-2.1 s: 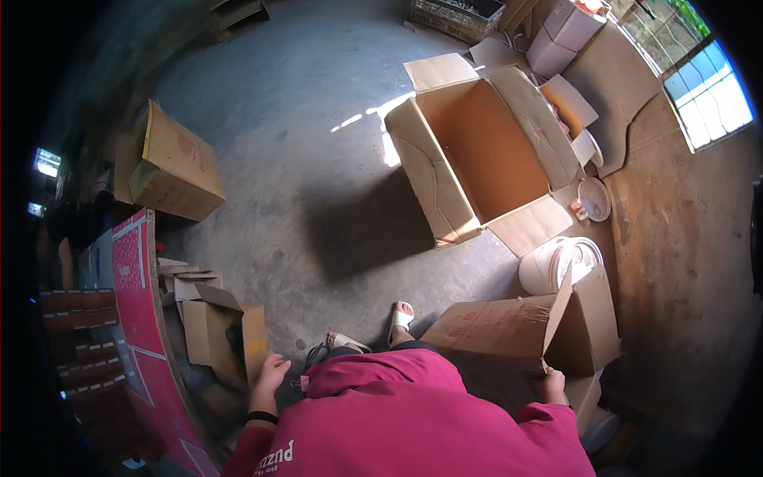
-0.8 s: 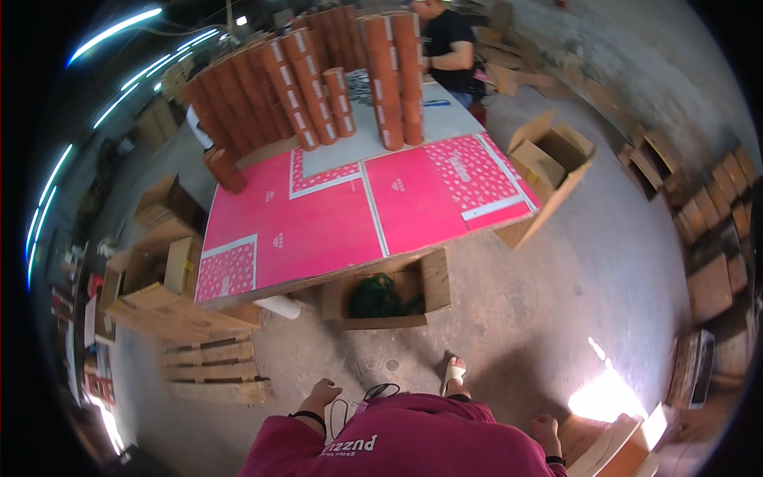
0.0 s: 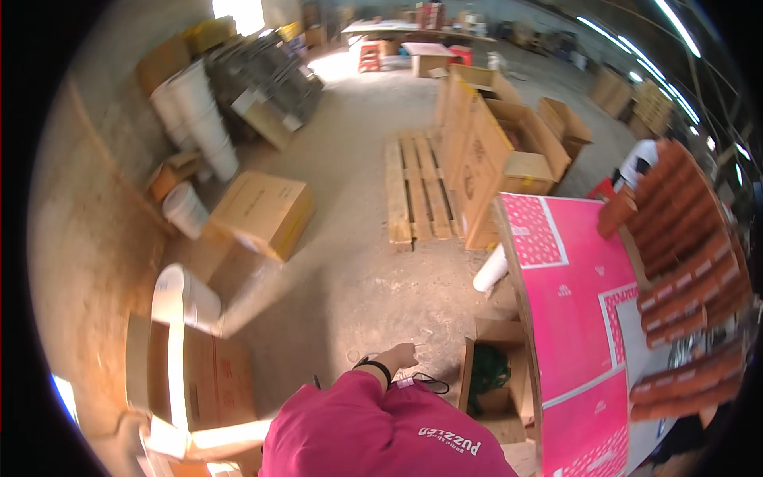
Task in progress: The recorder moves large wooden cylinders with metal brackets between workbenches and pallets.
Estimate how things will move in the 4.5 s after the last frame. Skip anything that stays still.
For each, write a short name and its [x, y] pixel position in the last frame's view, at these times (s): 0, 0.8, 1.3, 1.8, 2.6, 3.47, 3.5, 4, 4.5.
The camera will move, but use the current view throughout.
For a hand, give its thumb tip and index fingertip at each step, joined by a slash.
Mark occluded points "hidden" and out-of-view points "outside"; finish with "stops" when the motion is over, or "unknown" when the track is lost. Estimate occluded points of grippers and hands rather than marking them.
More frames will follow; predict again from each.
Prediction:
stack of brown wooden cylinders with metal brackets: [685, 388] [685, 388] [685, 388] [685, 388] [692, 363] [691, 360] [691, 360] [670, 361] [670, 371]
stack of brown wooden cylinders with metal brackets: [689, 403] [689, 403] [689, 403] [689, 403] [688, 406] [689, 404] [689, 404] [685, 417] [684, 420]
left hand: [418, 364]/[415, 352] [542, 348]/[539, 334] [640, 366]/[641, 351] [643, 386]/[647, 364] [633, 401]/[646, 383] [634, 402]/[642, 389] [634, 402]/[642, 389] [614, 406]/[621, 400] [605, 415]/[613, 401]
right hand: [513, 457]/[517, 457] [541, 451]/[544, 449] [626, 456]/[626, 454] [642, 421]/[647, 424] [630, 412]/[642, 408] [632, 411]/[644, 410] [631, 411]/[644, 410] [628, 416]/[641, 412] [612, 425]/[627, 417]

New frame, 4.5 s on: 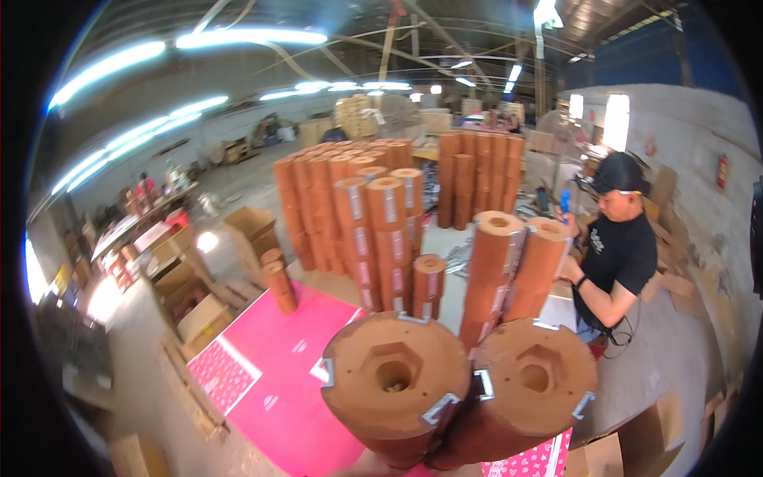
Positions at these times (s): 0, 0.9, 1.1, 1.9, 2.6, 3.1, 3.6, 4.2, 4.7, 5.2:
stack of brown wooden cylinders with metal brackets: [396, 399] outside outside hidden hidden hidden [51, 306] [64, 275] [79, 254] [102, 232]
stack of brown wooden cylinders with metal brackets: [519, 396] outside [152, 468] hidden hidden [62, 329] [71, 295] [82, 268] [103, 248] [119, 220]
left hand: [408, 468]/[412, 443] outside outside unknown
right hand: [432, 467]/[450, 441] outside outside outside [108, 433]/[107, 421] [96, 381]/[96, 367] [90, 344]/[93, 334] [93, 307]/[98, 301] [105, 285]/[110, 281] [117, 256]/[122, 253]

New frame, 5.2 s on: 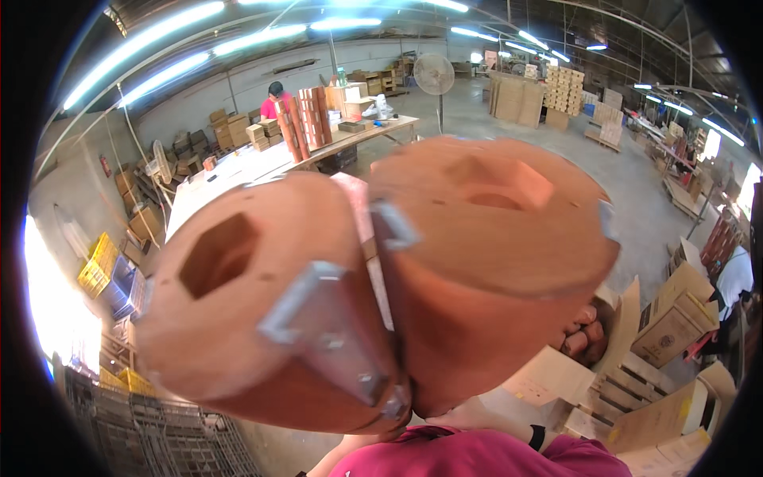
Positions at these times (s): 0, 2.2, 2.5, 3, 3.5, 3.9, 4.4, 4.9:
stack of brown wooden cylinders with metal brackets: [280, 322] [453, 95] [425, 93] [386, 99] [352, 108] [330, 122] [307, 136] [306, 136]
stack of brown wooden cylinders with metal brackets: [483, 268] hidden [451, 63] [405, 72] [366, 96] [338, 111] [319, 121] [325, 116]
left hand: [404, 433]/[395, 402] [447, 127]/[435, 125] [429, 120]/[416, 120] [412, 119]/[399, 120] [387, 123]/[374, 124] [365, 130]/[351, 134] [342, 143]/[329, 145] [336, 149]/[323, 150]
right hand: [430, 421]/[432, 385] [451, 132]/[447, 125] [435, 125]/[429, 119] [413, 115]/[407, 116] [387, 121]/[379, 120] [365, 130]/[356, 131] [343, 139]/[337, 139] [337, 144]/[331, 142]

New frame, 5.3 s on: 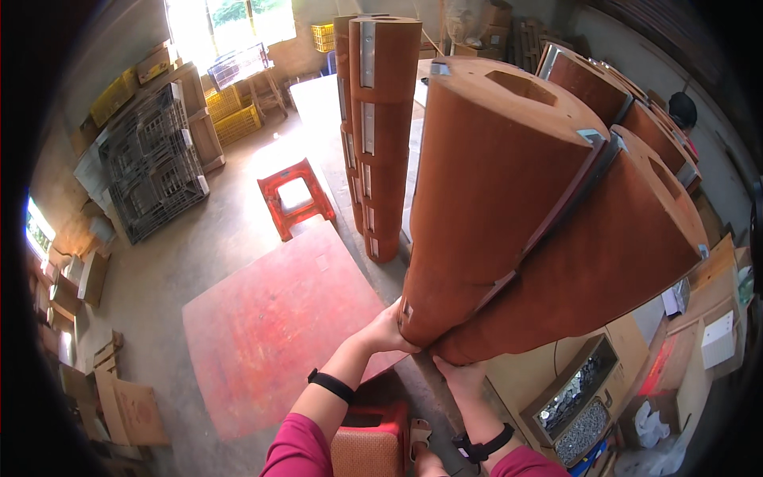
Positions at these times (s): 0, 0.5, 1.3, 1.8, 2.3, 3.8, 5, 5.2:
stack of brown wooden cylinders with metal brackets: [483, 203] [491, 198] [472, 173] [415, 159] [421, 159] [423, 282] [423, 282] hidden
stack of brown wooden cylinders with metal brackets: [596, 262] [598, 263] [576, 225] [510, 196] [513, 196] [484, 393] [484, 393] hidden
left hand: [418, 350]/[423, 298] [429, 352]/[416, 301] [423, 326]/[415, 279] [413, 310]/[409, 270] [414, 304]/[401, 257] outside outside outside
right hand: [437, 356]/[461, 339] [440, 359]/[468, 338] [429, 351]/[461, 327] [413, 333]/[453, 315] [413, 327]/[457, 307] outside outside outside

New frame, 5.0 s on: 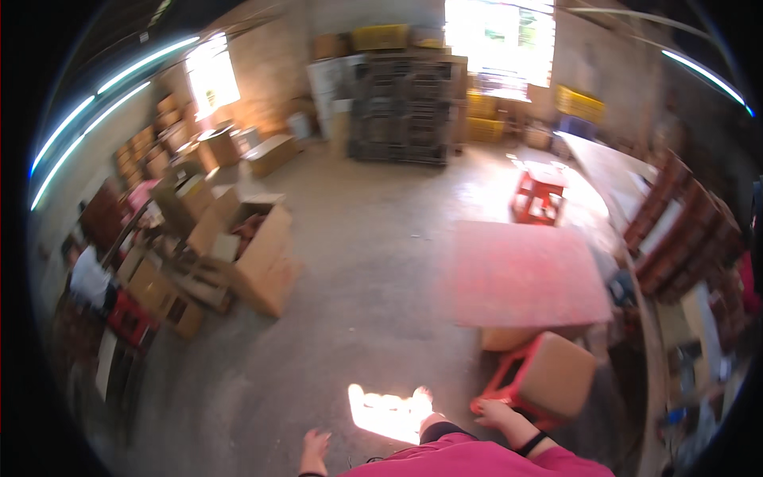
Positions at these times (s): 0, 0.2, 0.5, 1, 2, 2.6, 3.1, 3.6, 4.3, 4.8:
left hand: [331, 436]/[321, 429] [327, 395]/[316, 389] [301, 381]/[292, 383] [308, 254]/[303, 258] [298, 174]/[294, 176] [264, 189]/[260, 197] [241, 184]/[237, 189] [225, 180]/[223, 186] [187, 173]/[186, 178] [173, 172]/[171, 177]
right hand: [474, 423]/[478, 409] [470, 377]/[472, 365] [420, 291]/[423, 283] [425, 248]/[429, 246] [382, 181]/[386, 182] [322, 140]/[324, 139] [291, 139]/[294, 140] [261, 152]/[262, 153] [233, 151]/[235, 151] [201, 157]/[202, 157]

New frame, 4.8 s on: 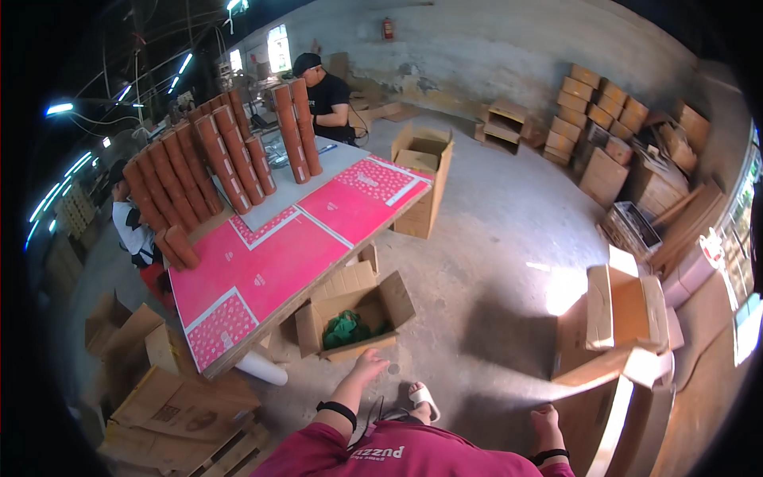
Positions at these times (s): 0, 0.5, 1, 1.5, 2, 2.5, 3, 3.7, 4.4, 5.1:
stack of brown wooden cylinders with metal brackets: [291, 134] [291, 134] [291, 134] [291, 134] [291, 134] [291, 134] [277, 133] [271, 132] [277, 146] [301, 143]
stack of brown wooden cylinders with metal brackets: [306, 128] [306, 128] [306, 128] [306, 128] [306, 128] [306, 128] [295, 123] [289, 121] [299, 123] [331, 110]
left hand: [389, 362]/[380, 351] [410, 258]/[402, 256] [393, 242]/[380, 248] [354, 230]/[341, 237] [346, 210]/[330, 213] [313, 179]/[299, 183] [306, 176]/[284, 177] [309, 174]/[295, 174] [318, 186]/[302, 185] [354, 200]/[329, 213]
right hand: [532, 419]/[539, 414] [532, 335]/[537, 333] [480, 209]/[481, 205] [405, 169]/[401, 164] [361, 158]/[359, 157] [336, 164]/[334, 158] [318, 170]/[314, 161] [314, 168]/[309, 159] [324, 177]/[318, 168] [354, 192]/[337, 188]

